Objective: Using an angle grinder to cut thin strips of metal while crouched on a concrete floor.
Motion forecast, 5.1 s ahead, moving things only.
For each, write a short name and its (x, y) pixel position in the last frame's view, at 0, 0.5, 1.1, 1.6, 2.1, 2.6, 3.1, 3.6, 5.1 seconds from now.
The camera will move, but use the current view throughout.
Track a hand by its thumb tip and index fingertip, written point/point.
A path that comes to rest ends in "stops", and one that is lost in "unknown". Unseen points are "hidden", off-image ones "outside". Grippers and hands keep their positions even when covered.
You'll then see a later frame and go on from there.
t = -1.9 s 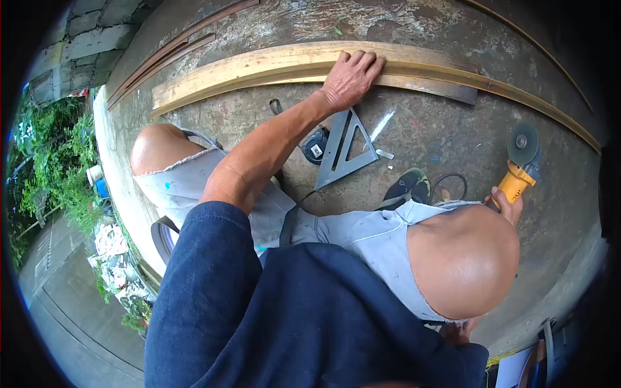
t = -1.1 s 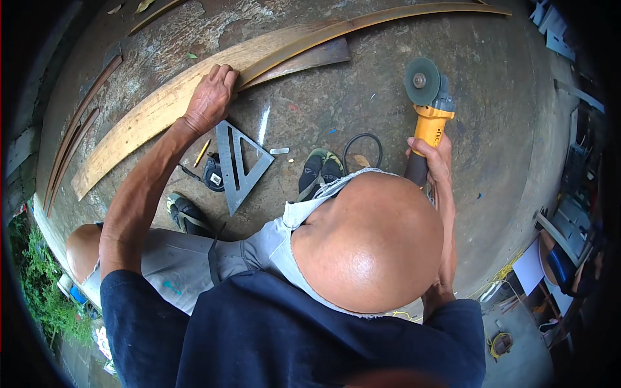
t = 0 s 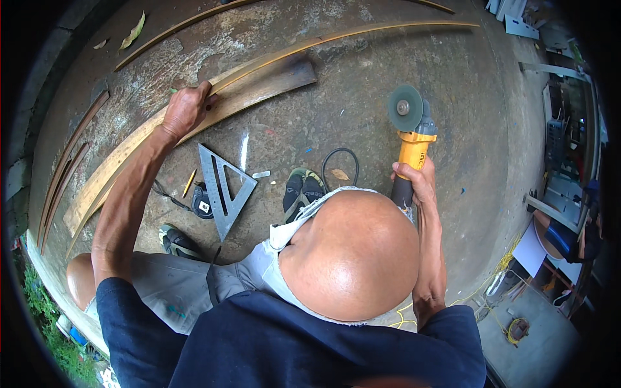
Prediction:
yellow angle grinder: (413, 151) (408, 138) (385, 94) (392, 101) (386, 108) (391, 115) (399, 116) (397, 114) (374, 76)
long yellowish metal angle bar: (262, 61) (269, 78) (278, 78) (282, 75) (282, 80) (278, 80) (283, 75) (277, 57) (282, 74)
left hand: (211, 96)/(201, 95) (212, 96)/(214, 89) (228, 101)/(238, 79) (261, 109)/(254, 72) (259, 98)/(263, 75) (240, 101)/(240, 91) (245, 102)/(242, 93) (234, 83)/(238, 74) (236, 100)/(249, 73)
right hand: (397, 165)/(402, 155) (393, 155)/(399, 144) (372, 117)/(378, 106) (378, 122)/(384, 111) (372, 130)/(379, 118) (375, 135)/(381, 125) (382, 136)/(388, 126) (381, 135)/(386, 124) (365, 102)/(373, 94)

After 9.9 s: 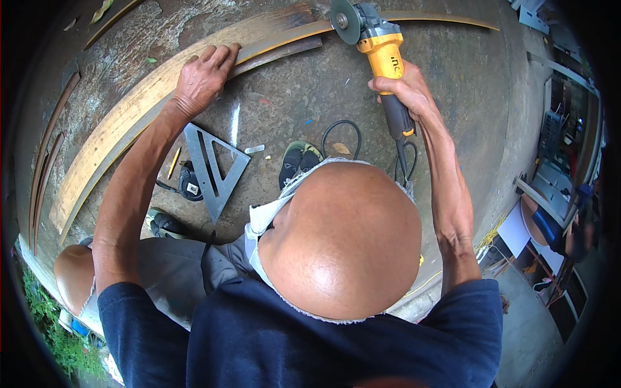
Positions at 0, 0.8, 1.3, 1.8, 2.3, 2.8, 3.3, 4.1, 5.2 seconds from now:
yellow angle grinder: (384, 57) (380, 54) (380, 56) (381, 55) (381, 56) (380, 54) (383, 59) (381, 58) (392, 68)
left hand: (222, 71)/(235, 42) (222, 71)/(237, 40) (224, 70)/(235, 42) (225, 69)/(236, 42) (226, 68)/(235, 42) (227, 68)/(235, 43) (225, 69)/(235, 43) (225, 69)/(235, 42) (241, 71)/(237, 47)

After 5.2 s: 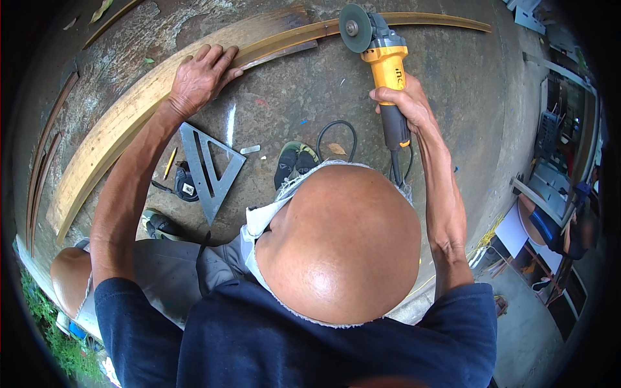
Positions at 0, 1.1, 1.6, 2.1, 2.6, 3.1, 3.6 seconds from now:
yellow angle grinder: (387, 68) (375, 65) (374, 63) (373, 58) (375, 62) stops
right hand: (374, 94)/(380, 84) (363, 92)/(370, 80) (363, 88)/(369, 77) (362, 85)/(368, 74) (363, 88)/(369, 77) stops

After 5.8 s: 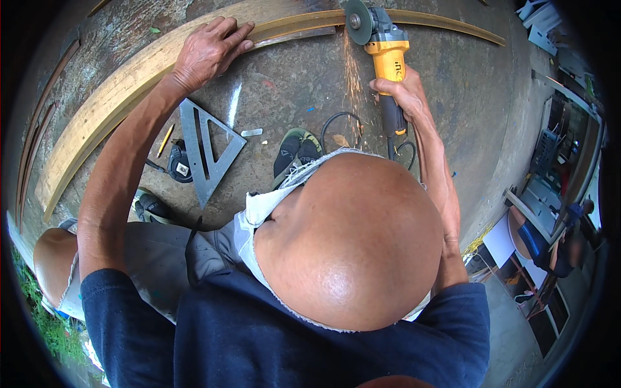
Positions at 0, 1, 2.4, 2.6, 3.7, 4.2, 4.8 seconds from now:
yellow angle grinder: (389, 61) (424, 93) (379, 54) (396, 55) (409, 47) (421, 58) (435, 78)
long yellowish metal angle bar: hidden (280, 25) (287, 28) (279, 28) (272, 19) (270, 24) (261, 37)
right hand: (374, 85)/(380, 74) (408, 105)/(411, 97) (368, 82)/(375, 70) (380, 80)/(388, 70) (381, 66)/(391, 58) (395, 74)/(401, 69) (411, 95)/(416, 89)

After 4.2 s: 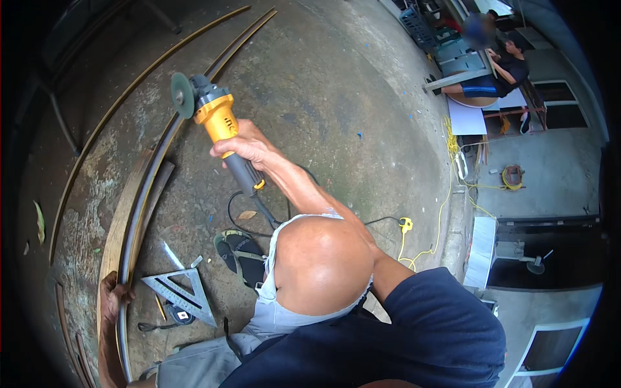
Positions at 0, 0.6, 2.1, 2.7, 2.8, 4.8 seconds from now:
yellow angle grinder: (219, 121) (238, 121) (212, 138) (209, 139) stops
long yellowish metal angle bar: (146, 186) (145, 204) (143, 189) stops
left hand: (124, 287)/(124, 284) (117, 262)/(139, 293) (125, 267)/(113, 252) stops
right hand: (214, 152)/(220, 140) (235, 152)/(240, 138) (217, 166)/(217, 151) (214, 166)/(215, 150) stops

